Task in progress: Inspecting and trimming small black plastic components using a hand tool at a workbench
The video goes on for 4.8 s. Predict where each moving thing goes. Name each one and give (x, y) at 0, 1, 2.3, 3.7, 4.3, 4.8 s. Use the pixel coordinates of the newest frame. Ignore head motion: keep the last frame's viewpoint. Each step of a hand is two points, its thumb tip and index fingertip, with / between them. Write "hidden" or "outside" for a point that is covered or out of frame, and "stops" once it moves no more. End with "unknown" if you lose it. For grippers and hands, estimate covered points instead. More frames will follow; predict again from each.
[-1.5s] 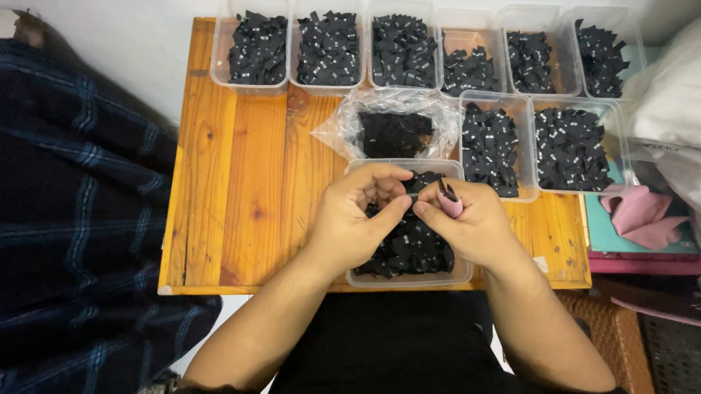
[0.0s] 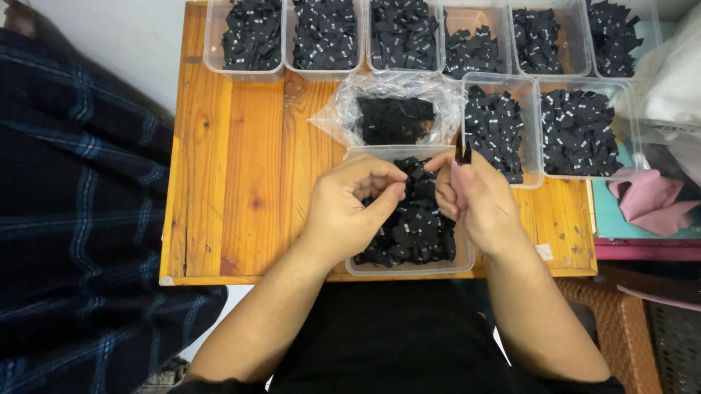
pink-handled thread snips: (461, 171) (456, 182) (422, 171) (416, 170) (420, 162) (427, 163)
small black label with white print: (404, 184) (415, 186) (403, 153) (398, 154) (396, 151) (393, 144)
left hand: (399, 185)/(402, 176) (409, 182)/(416, 175) (398, 150)/(400, 148) (394, 153)/(397, 152) (391, 152)/(394, 147) (383, 152)/(394, 134)
right hand: (461, 162)/(429, 165) (419, 182)/(421, 179) (420, 175)/(415, 185) (418, 170)/(414, 192) (429, 163)/(418, 187) (435, 164)/(415, 184)

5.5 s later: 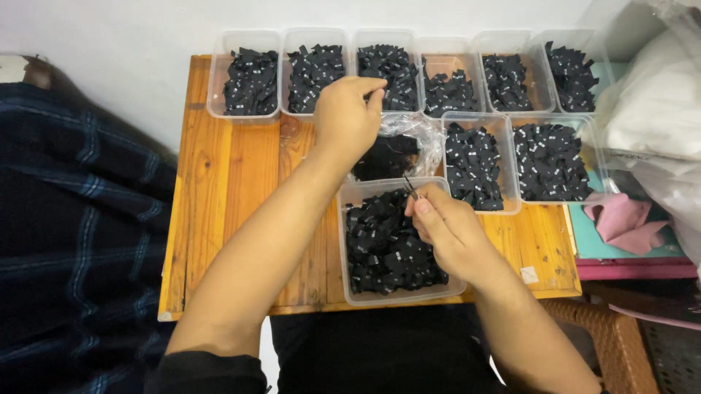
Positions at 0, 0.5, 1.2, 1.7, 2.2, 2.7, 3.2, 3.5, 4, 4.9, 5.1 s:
pink-handled thread snips: (416, 197) (424, 188) (428, 191) (426, 193) (445, 200) (448, 205) (447, 209) (449, 208) (450, 207) (424, 204) (417, 203)
small black label with white print: hidden hidden hidden hidden (396, 199) (405, 202) (412, 209) (413, 210) (411, 206) (392, 193) (384, 182)
left hand: (380, 91)/(388, 82) (379, 174)/(387, 166) (362, 192)/(373, 189) (357, 203)/(358, 200) (394, 205)/(389, 194) (396, 210)/(395, 195) (409, 217)/(407, 203) (408, 213)/(412, 202) (406, 210)/(409, 205) (388, 196)/(394, 196) (381, 186)/(389, 188)
right hand: (425, 198)/(406, 217) (431, 191)/(411, 207) (434, 192)/(415, 207) (434, 196)/(414, 211) (455, 193)/(424, 199) (418, 206)/(418, 198) (414, 210)/(413, 210) (414, 208)/(414, 208) (415, 208)/(418, 204) (432, 204)/(406, 206) (419, 205)/(406, 206)

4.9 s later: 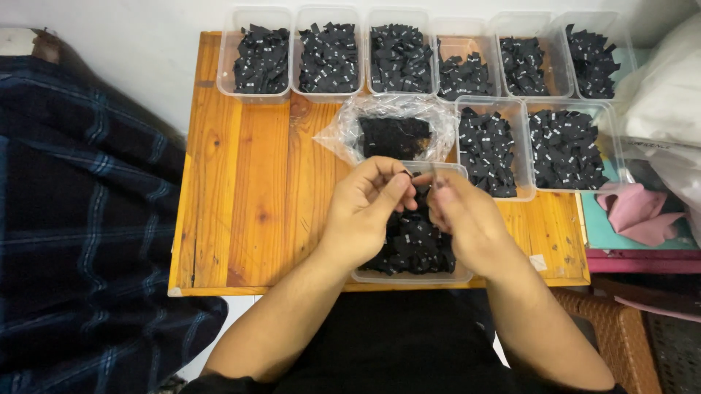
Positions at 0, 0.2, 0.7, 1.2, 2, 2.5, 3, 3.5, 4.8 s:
pink-handled thread snips: (439, 186) (432, 185) (422, 183) (422, 184) (423, 178) (420, 182) (421, 183) (440, 177) (468, 183)
small black label with white print: (407, 174) (399, 162) (395, 159) (397, 160) (395, 156) (396, 159) (397, 160) (410, 168) (427, 181)
left hand: (403, 177)/(409, 177) (396, 167)/(404, 169) (392, 162)/(401, 165) (393, 164)/(399, 165) (392, 160)/(398, 163) (393, 163)/(399, 164) (394, 164)/(400, 164) (408, 173)/(409, 162) (424, 185)/(417, 170)
right hand: (448, 186)/(420, 188) (435, 187)/(420, 188) (424, 189)/(415, 190) (423, 186)/(414, 185) (428, 180)/(417, 186) (423, 182)/(414, 190) (424, 182)/(415, 190) (435, 180)/(427, 184) (438, 180)/(436, 179)

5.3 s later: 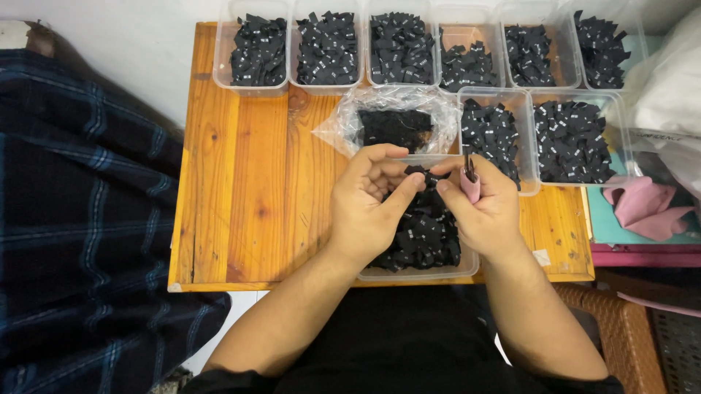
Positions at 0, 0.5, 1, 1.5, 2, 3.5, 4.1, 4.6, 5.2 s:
small black label with white print: (424, 175) (424, 176) (424, 176) (426, 179) (383, 70) hidden hidden hidden hidden
small black label with white print: hidden hidden hidden hidden hidden hidden (398, 183) (405, 165) (415, 169)
left hand: (420, 176)/(406, 150) (421, 177)/(405, 153) (422, 178)/(406, 153) (421, 180)/(413, 164) (403, 65)/(406, 58) (408, 181)/(405, 183) (396, 180)/(409, 174) (400, 167)/(390, 144) (407, 169)/(401, 141)

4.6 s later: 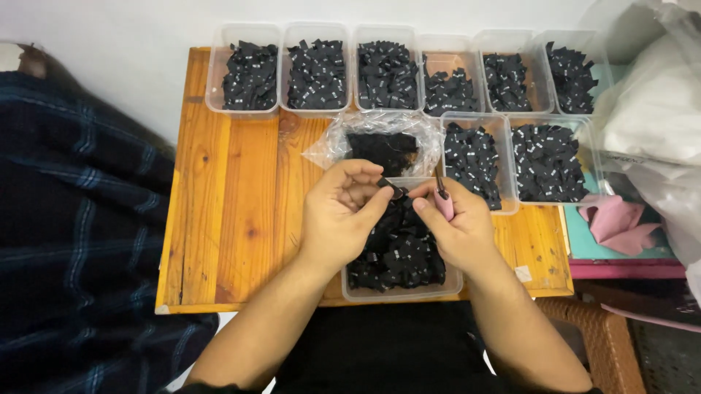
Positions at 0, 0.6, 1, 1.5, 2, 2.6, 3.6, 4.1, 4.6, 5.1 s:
pink-handled thread snips: (444, 201) (441, 204) (439, 202) (441, 201) (439, 202) (438, 204) (440, 201) (412, 209) stops
small black label with white print: (392, 189) (402, 192) (403, 196) (403, 198) (404, 199) (402, 199) (398, 198) (385, 193) (388, 196) (390, 199)
left hand: (387, 191)/(378, 169) (394, 193)/(388, 166) (400, 197)/(398, 188) (398, 198)/(396, 187) (398, 204)/(397, 191) (396, 203)/(397, 189) (388, 195)/(394, 194) (377, 191)/(386, 192) (380, 197)/(387, 198) (385, 198)/(390, 202)
right hand: (417, 199)/(413, 194) (416, 206)/(416, 202) (412, 203)/(411, 196) (406, 203)/(406, 195) (409, 203)/(411, 200) (410, 207)/(411, 202) (416, 206)/(414, 198) (402, 213)/(405, 205) (400, 216)/(404, 208) (401, 217)/(405, 213)

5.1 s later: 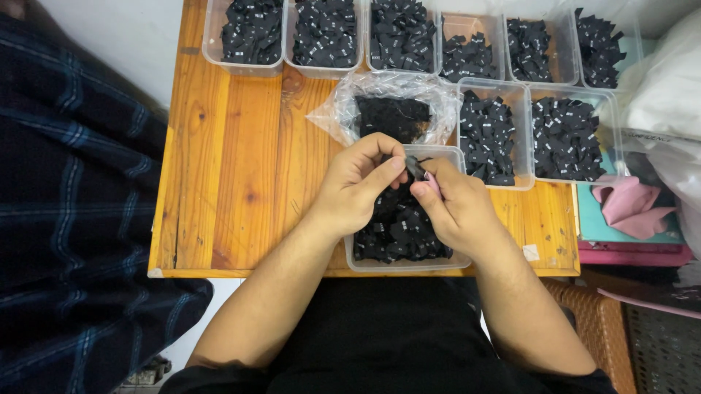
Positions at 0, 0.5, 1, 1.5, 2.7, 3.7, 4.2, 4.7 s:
pink-handled thread snips: (426, 178) (427, 170) (424, 171) (423, 172) (422, 172) (444, 167) (478, 159) (465, 154)
small black label with white print: (406, 160) (393, 149) (399, 151) (399, 150) (399, 151) (393, 166) hidden hidden
left hand: (401, 158)/(406, 163) (395, 154)/(393, 147) (399, 155)/(397, 148) (400, 154)/(398, 145) (401, 154)/(398, 148) (388, 155)/(404, 167) (399, 176)/(407, 189) (440, 196)/(424, 203)
right hand: (415, 182)/(418, 179) (421, 171)/(418, 173) (421, 173)/(413, 176) (418, 173)/(408, 172) (421, 175)/(412, 178) (435, 171)/(419, 162) (497, 150)/(437, 140) (483, 147)/(431, 135)

